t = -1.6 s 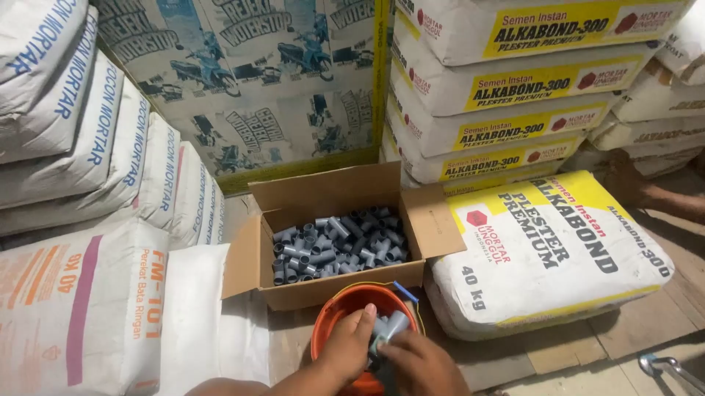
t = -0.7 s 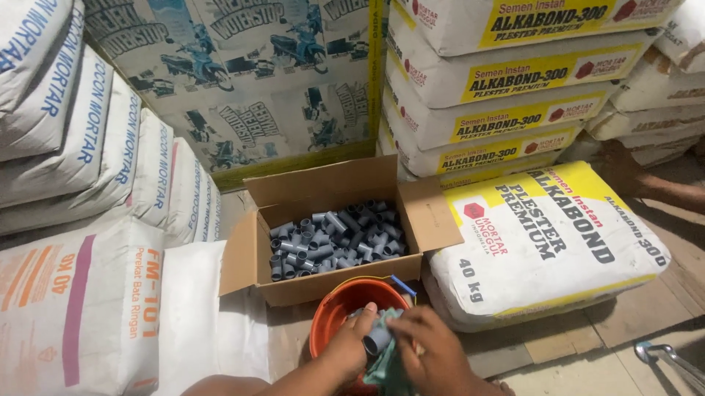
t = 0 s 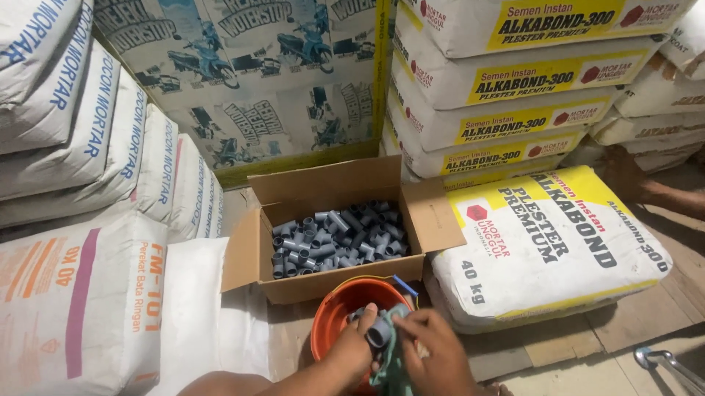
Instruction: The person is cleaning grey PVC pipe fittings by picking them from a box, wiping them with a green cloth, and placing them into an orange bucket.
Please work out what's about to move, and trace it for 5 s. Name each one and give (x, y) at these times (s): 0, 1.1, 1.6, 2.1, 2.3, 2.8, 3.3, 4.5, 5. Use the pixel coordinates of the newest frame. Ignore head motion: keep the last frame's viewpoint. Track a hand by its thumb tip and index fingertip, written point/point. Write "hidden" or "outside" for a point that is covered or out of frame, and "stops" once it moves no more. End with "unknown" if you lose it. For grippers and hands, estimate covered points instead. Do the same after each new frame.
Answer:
green cloth: (393, 361) (382, 375) (401, 369) (403, 359) (403, 359) (411, 370) (419, 372) stops
grey PVC tee fitting: (383, 329) (387, 329) (387, 336) (383, 316) (383, 313) (390, 312) (394, 328) (395, 312) (393, 306)
left hand: (366, 305)/(389, 334) (377, 309)/(380, 333) (377, 307)/(386, 322) (389, 323)/(383, 310) (391, 329)/(384, 310) (388, 332)/(384, 300) (383, 342)/(394, 321) (384, 323)/(388, 305) (385, 325)/(384, 304)
right hand: (404, 340)/(393, 322) (392, 358)/(382, 344) (404, 329)/(396, 315) (406, 320)/(416, 292) (405, 316)/(406, 301) (405, 314)/(409, 341) (409, 318)/(414, 342) (400, 333)/(404, 314) (403, 321)/(395, 320)

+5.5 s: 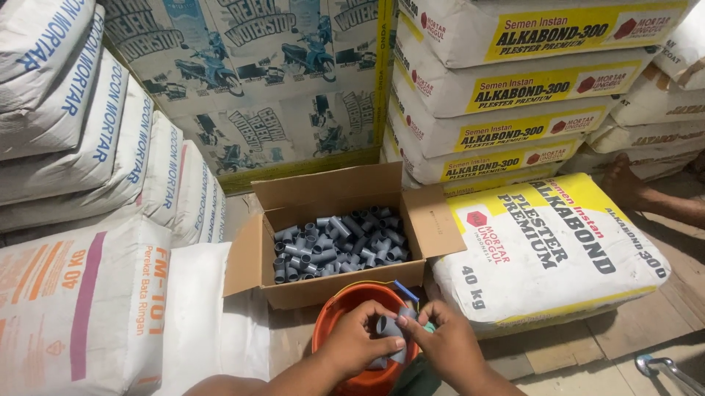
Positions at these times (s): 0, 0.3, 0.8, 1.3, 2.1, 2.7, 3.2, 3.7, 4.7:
green cloth: (419, 374) (413, 378) (409, 371) (412, 347) (407, 367) (405, 339) (409, 346) (409, 357) (399, 339)
left hand: (398, 347)/(394, 321) (398, 333)/(380, 318) (403, 326)/(377, 325) (394, 338)/(383, 312) (392, 334)/(379, 315) (387, 334)/(377, 315) (398, 344)/(389, 319) (406, 343)/(396, 330) (393, 317)/(383, 308)
right hand: (403, 323)/(421, 335) (403, 333)/(396, 330) (394, 353)/(392, 333) (399, 348)/(395, 320) (400, 341)/(388, 309) (398, 341)/(388, 320) (404, 349)/(395, 330) (415, 367)/(409, 350) (409, 347)/(397, 320)

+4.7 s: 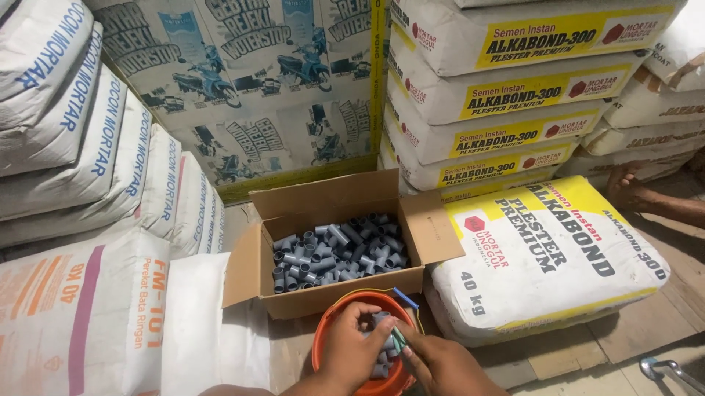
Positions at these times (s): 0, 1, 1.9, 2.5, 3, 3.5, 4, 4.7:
green cloth: (397, 345) (401, 360) (395, 352) (394, 350) (395, 347) (397, 350) (389, 343) (400, 351)
grey PVC tee fitting: (384, 328) (390, 326) (382, 334) (381, 344) (382, 343) (381, 344) (376, 337) (384, 341)
left hand: (389, 324)/(380, 314) (386, 325)/(376, 309) (384, 327)/(379, 319) (388, 330)/(386, 329) (386, 324)/(386, 328) (384, 327)/(381, 324) (379, 319)/(378, 317) (387, 335)/(381, 324)
right hand: (406, 353)/(394, 326) (406, 353)/(401, 371) (401, 362)/(393, 339) (403, 364)/(396, 353) (403, 353)/(396, 343) (401, 361)/(398, 339) (403, 365)/(391, 352) (397, 362)/(391, 341)

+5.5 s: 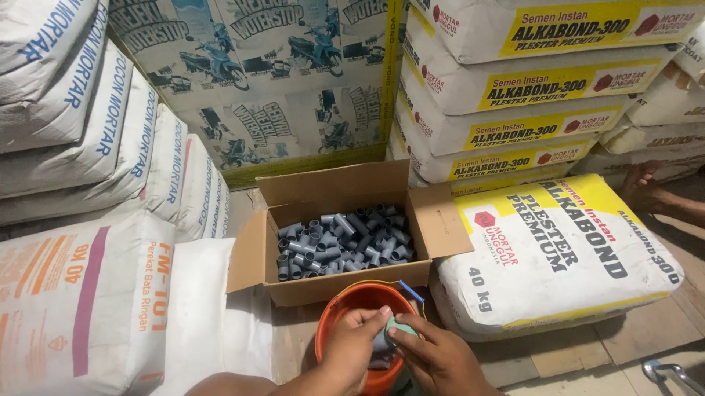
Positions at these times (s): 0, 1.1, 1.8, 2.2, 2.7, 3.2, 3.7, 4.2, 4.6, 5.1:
green cloth: (401, 332) (404, 359) (413, 364) (411, 357) (407, 360) (408, 384) (411, 378) (410, 387) (410, 379) (405, 386)
left hand: (380, 309)/(387, 318) (389, 322)/(390, 334) (399, 342)/(391, 328) (397, 331)/(392, 325) (386, 316)/(383, 315) (390, 318)/(382, 314) (393, 327)/(385, 322) (393, 328)/(384, 321) (393, 325)/(383, 317) (391, 321)/(381, 313)
right hand: (402, 357)/(389, 335) (395, 365)/(404, 352) (401, 363)/(398, 366) (396, 357)/(400, 356) (410, 345)/(394, 326) (409, 366)/(393, 339) (408, 340)/(399, 336) (404, 362)/(403, 348) (407, 347)/(402, 341) (407, 356)/(398, 336)

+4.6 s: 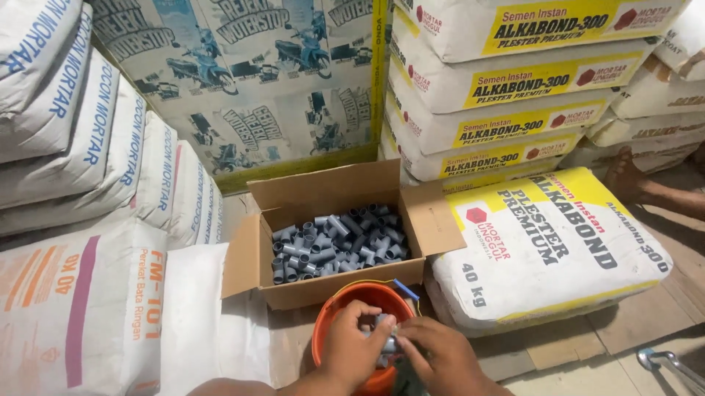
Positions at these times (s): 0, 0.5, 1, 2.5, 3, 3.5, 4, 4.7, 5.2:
green cloth: (405, 378) (401, 386) (404, 395) outside outside outside outside (417, 395) (417, 395)
grey PVC tee fitting: (384, 332) (380, 326) (387, 331) (389, 328) (374, 325) (365, 325) (365, 329) (354, 322) hidden
left hand: (388, 324)/(378, 317) (386, 321)/(376, 313) (391, 325)/(380, 316) (388, 318)/(379, 311) (368, 318)/(358, 310) (358, 326)/(353, 314) (351, 322)/(352, 318) (341, 326)/(343, 316) (355, 275)/(353, 266)
right hand: (402, 346)/(397, 340) (402, 355)/(393, 335) (403, 342)/(396, 331) (411, 339)/(407, 324) (444, 394)/(427, 394) (402, 344)/(401, 324) (378, 334)/(376, 320) (365, 324)/(363, 329) (373, 279)/(375, 278)

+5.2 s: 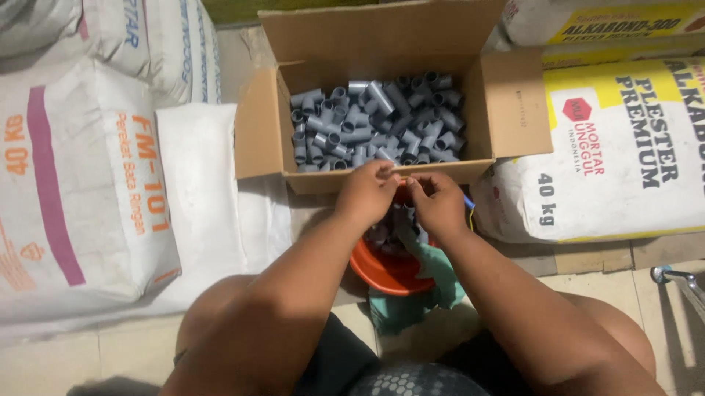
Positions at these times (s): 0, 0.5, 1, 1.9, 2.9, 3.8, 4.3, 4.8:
green cloth: (421, 288) (421, 288) (421, 288) (421, 288) (414, 332) (443, 330) (447, 323) (439, 310)
grey PVC tee fitting: (381, 98) (381, 98) (381, 98) (411, 152) (462, 219) (455, 221) (461, 240) (484, 257)
left hand: (395, 181)/(389, 166) (366, 113)/(363, 99) (374, 124)/(373, 110) (415, 177)/(407, 150) (461, 239)/(458, 215) (447, 228)/(449, 232) (475, 248)/(452, 253) (505, 270)/(480, 276)
right hand: (413, 185)/(413, 183) (394, 114)/(398, 112) (389, 96)/(378, 107) (462, 147)/(435, 153) (440, 321)/(444, 310) (465, 299)/(463, 300) (535, 287)/(511, 298) (513, 282)/(512, 269)

